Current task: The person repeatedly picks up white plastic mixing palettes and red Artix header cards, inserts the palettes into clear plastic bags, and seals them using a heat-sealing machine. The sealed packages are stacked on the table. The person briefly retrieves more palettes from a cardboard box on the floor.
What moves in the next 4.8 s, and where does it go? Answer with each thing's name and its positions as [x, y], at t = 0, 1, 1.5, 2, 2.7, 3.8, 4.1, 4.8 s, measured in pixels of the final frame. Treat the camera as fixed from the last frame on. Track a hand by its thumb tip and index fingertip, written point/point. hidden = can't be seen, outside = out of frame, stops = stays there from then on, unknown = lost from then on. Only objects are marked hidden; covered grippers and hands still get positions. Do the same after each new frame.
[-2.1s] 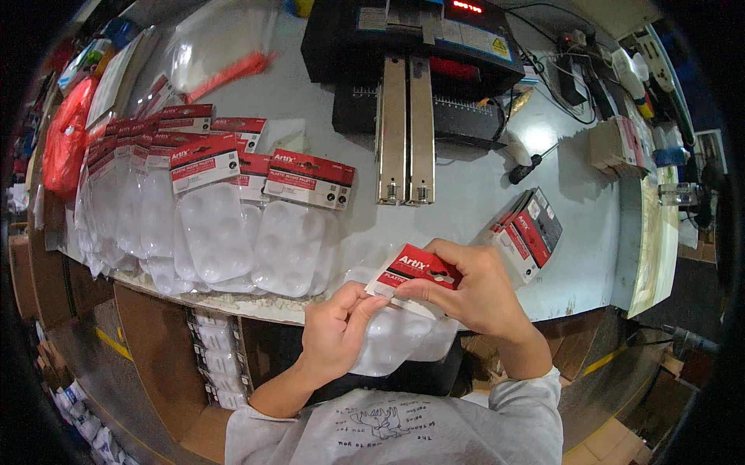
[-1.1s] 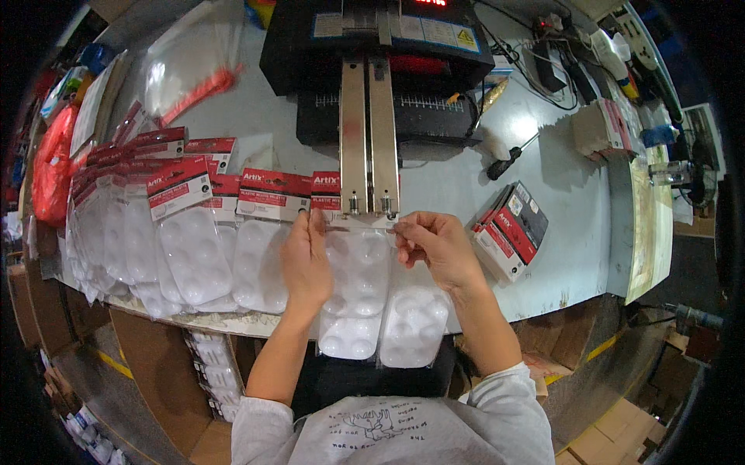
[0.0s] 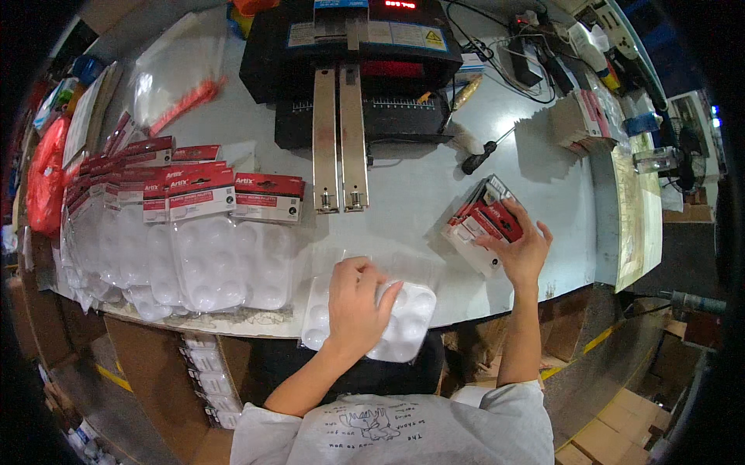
bagged white mixing palette: [332, 312] [365, 330] [343, 319] [341, 270] [187, 268] stops
red Artix header card: [489, 227] [385, 269] [348, 251] [317, 200] [172, 200] stops
bagged white mixing palette: hidden hidden hidden [329, 333] [329, 316] [338, 320] [336, 276] [257, 263]
red Artix header card: hidden hidden hidden hidden [484, 225] [345, 253] [313, 208] [253, 196]
left hand: [390, 291]/[376, 281] [346, 294]/[346, 294] [303, 275]/[312, 282] [294, 227]/[301, 241] [378, 266]/[365, 260] [306, 276]/[313, 282] [297, 226]/[302, 236] [260, 247]/[231, 233]
right hand: [476, 242]/[509, 204] [387, 295]/[404, 269] [395, 279]/[391, 285] [380, 217]/[372, 225] [477, 228]/[502, 196] [394, 284]/[394, 289] [382, 231]/[375, 236] [466, 243]/[508, 193]

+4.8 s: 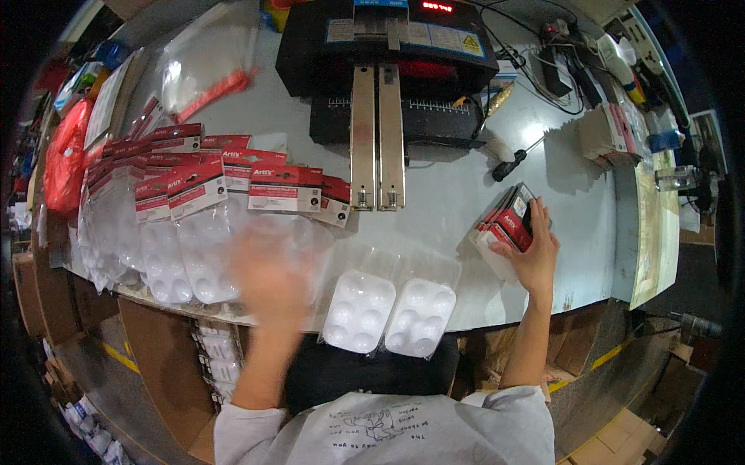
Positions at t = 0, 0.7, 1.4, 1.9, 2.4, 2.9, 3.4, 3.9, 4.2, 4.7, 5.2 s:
bagged white mixing palette: [209, 256] [209, 256] [209, 256] [209, 256] [220, 248] [190, 281] [204, 291] stops
red Artix header card: [197, 188] [197, 188] [197, 188] [197, 188] [201, 186] [150, 238] [155, 259] stops
bagged white mixing palette: [357, 312] [376, 333] [362, 310] [365, 265] [230, 244] stops
red Artix header card: [503, 232] [400, 270] [369, 248] [347, 196] [261, 177] stops
bagged white mixing palette: hidden hidden hidden [360, 315] [360, 315] [360, 315] [377, 319] [358, 329] [367, 330] [358, 306] [367, 282]
red Artix header card: hidden hidden hidden hidden hidden [500, 237] [506, 240] [397, 277] [399, 279] [363, 244] [365, 220]
left hand: [289, 240]/[260, 223] [371, 294]/[371, 293] [332, 264]/[341, 275] [322, 209]/[324, 225] [241, 204]/[219, 197] [234, 203]/[200, 198] [361, 283]/[359, 283] [362, 295]/[368, 295] [360, 293]/[364, 294] [326, 259]/[333, 273] [326, 227]/[337, 242]
right hand: [491, 249]/[534, 202] [392, 284]/[413, 263] [415, 275]/[411, 280] [409, 215]/[400, 222] [493, 249]/[537, 195] [487, 257]/[533, 197] [483, 258]/[515, 221] [389, 293]/[404, 273] [399, 289]/[409, 267] [407, 270]/[402, 275] [411, 237]/[405, 244]

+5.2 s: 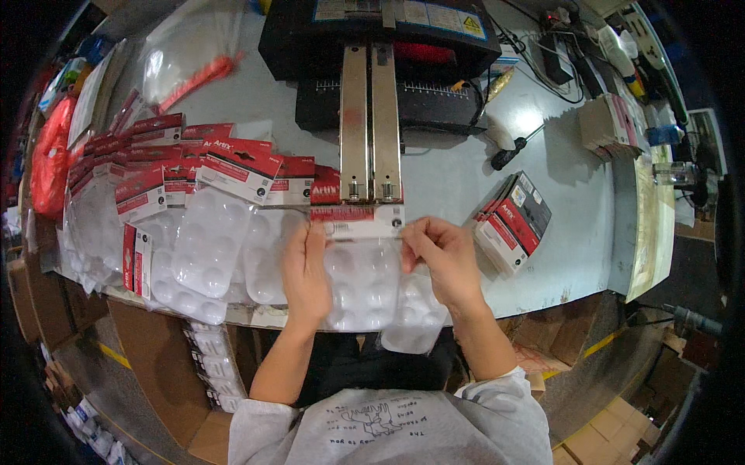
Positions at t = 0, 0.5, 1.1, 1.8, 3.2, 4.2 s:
bagged white mixing palette: [361, 285] [342, 293] [264, 267] stops
red Artix header card: [356, 212] [350, 211] [196, 172] stops
bagged white mixing palette: [413, 317] [413, 317] [422, 313] [378, 338] [277, 290] [275, 268]
red Artix header card: hidden hidden [501, 227] [418, 278] [260, 205] [268, 187]
bagged white mixing palette: hidden hidden hidden [419, 325] [419, 325] [389, 341]
red Artix header card: hidden hidden hidden hidden [504, 211] [420, 271]
left hand: [314, 220]/[327, 236] [293, 217]/[295, 224] [408, 279]/[395, 276] [375, 293]/[382, 292] [236, 219]/[235, 218] [380, 290]/[382, 293]
right hand: [406, 230]/[400, 237] [438, 214]/[440, 204] [494, 250]/[534, 187] [416, 291]/[425, 268] [472, 214]/[501, 183] [408, 289]/[428, 263]

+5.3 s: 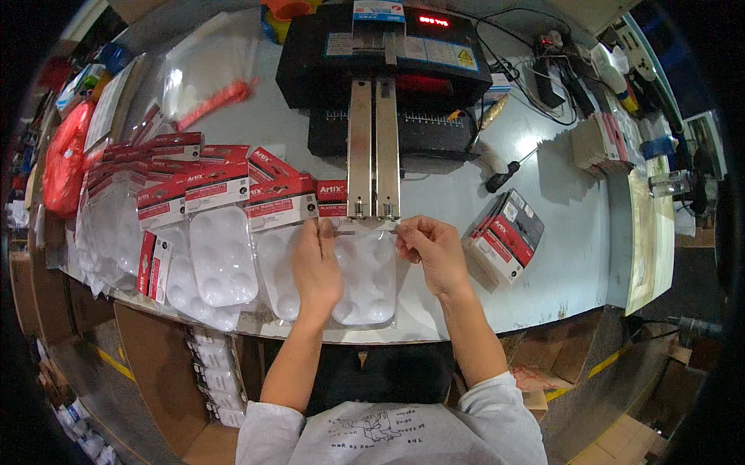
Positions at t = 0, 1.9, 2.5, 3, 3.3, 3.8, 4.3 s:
bagged white mixing palette: [200, 300] [200, 281] [222, 278] [184, 253] [184, 253] [197, 256] [216, 244]
red Artix header card: [154, 266] [171, 249] [178, 253] [173, 200] [173, 200] [181, 204] [211, 190]
bagged white mixing palette: [363, 279] [258, 275] [270, 279] [260, 267] [254, 257] [301, 270] [296, 302]
red Artix header card: [343, 206] [255, 189] [280, 193] [262, 182] [270, 173] [319, 180] [297, 213]
left hand: [325, 221]/[327, 233] [270, 253]/[229, 216] [243, 294]/[201, 300] [249, 258]/[229, 258] [262, 242]/[241, 224] [213, 243]/[154, 229] [231, 253]/[189, 234]
right hand: [400, 227]/[397, 235] [262, 255]/[280, 209] [279, 260]/[299, 223] [296, 247]/[310, 215] [302, 236]/[307, 211] [323, 263]/[343, 227] [321, 292]/[354, 245]

